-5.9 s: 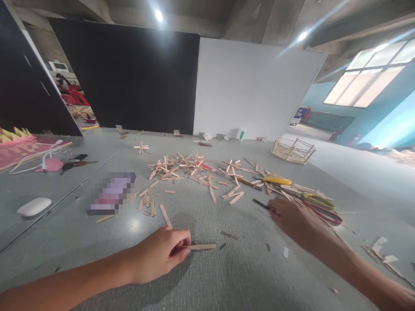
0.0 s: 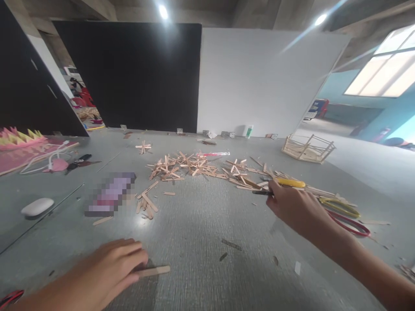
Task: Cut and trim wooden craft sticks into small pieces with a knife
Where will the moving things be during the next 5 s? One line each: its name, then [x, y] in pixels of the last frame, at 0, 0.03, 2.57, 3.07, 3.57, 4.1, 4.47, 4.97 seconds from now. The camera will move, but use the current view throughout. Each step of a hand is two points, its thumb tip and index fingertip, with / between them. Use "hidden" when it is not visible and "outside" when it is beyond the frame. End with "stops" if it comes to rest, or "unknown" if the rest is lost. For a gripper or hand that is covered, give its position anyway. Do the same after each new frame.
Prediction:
black pen: [265, 193] [264, 193] hidden [279, 236] [306, 202] [261, 195] [271, 190] [270, 192]
flat wooden craft stick: hidden hidden [183, 263] [183, 264] [183, 264] [183, 264] [182, 265] [200, 268]

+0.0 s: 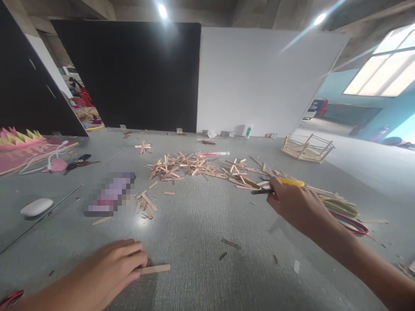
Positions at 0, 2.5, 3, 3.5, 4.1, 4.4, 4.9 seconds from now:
black pen: [264, 192] hidden [278, 235] [305, 201] [261, 194] [271, 189] [270, 191]
flat wooden craft stick: hidden [183, 263] [183, 263] [183, 263] [183, 263] [182, 264] [200, 267]

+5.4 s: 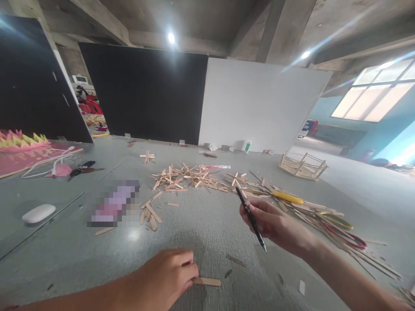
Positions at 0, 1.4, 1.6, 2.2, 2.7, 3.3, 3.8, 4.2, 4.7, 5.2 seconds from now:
black pen: [251, 218] [199, 235] [202, 236] [251, 246] [254, 250] [243, 263] [242, 268] stops
flat wooden craft stick: [204, 282] [206, 287] [206, 287] [204, 292] [211, 281] [207, 275] stops
left hand: [189, 280]/[193, 289] [206, 257]/[198, 276] [208, 258]/[198, 281] [181, 304]/[190, 299] [188, 282]/[196, 291] [197, 272]/[196, 289] [196, 274]/[195, 292] unknown
right hand: [246, 207]/[243, 216] [225, 239]/[216, 209] [219, 254]/[206, 230] [215, 253]/[222, 254] [214, 258]/[225, 258] [205, 267]/[222, 278] [202, 268]/[222, 283] [202, 268]/[222, 281] [203, 266]/[223, 280] [204, 270]/[224, 280]

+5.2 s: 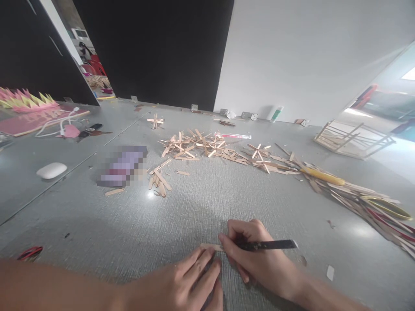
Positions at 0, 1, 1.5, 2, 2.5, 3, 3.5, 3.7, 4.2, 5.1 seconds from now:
black pen: [261, 245] [293, 222] [261, 245] [262, 249] [261, 247] [262, 246] [263, 245] stops
left hand: [208, 286]/[218, 280] [213, 296]/[220, 281] [213, 287]/[218, 282] stops
right hand: [215, 241]/[238, 255] [236, 213]/[253, 236] [217, 236]/[238, 253] [216, 238]/[237, 257] [217, 238]/[240, 254] [218, 239]/[243, 254] [219, 238]/[245, 254] stops

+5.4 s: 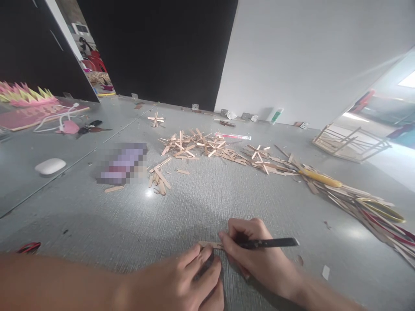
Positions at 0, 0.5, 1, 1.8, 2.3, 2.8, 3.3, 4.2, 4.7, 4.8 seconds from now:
black pen: [262, 244] [256, 240] [256, 240] [269, 229] [273, 233] [271, 234] [261, 239] [262, 240] [257, 240] [256, 240]
flat wooden craft stick: [217, 245] [215, 246] [216, 246] [217, 239] [217, 235] [217, 237] [216, 238] [219, 239] [216, 238] [215, 237]
right hand: [218, 234]/[240, 252] [215, 234]/[236, 253] [218, 234]/[239, 251] [224, 216]/[240, 234] [231, 208]/[240, 227] [229, 216]/[243, 237] [216, 228]/[237, 240] [229, 215]/[226, 226] [228, 220]/[230, 233] [228, 220]/[229, 233]

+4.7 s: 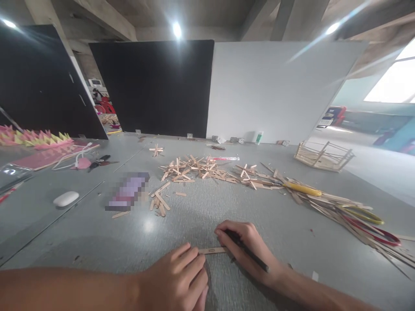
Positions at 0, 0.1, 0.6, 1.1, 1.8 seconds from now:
black pen: [244, 248] [243, 248] [243, 254] [248, 244] [247, 261]
left hand: [204, 282]/[205, 276] [204, 283]/[205, 276] [204, 286]/[203, 279] [199, 256]/[202, 258] [191, 246]/[195, 253]
right hand: [218, 232]/[222, 245] [218, 232]/[221, 245] [214, 236]/[216, 247] [221, 226]/[222, 241] [217, 248]/[214, 245]

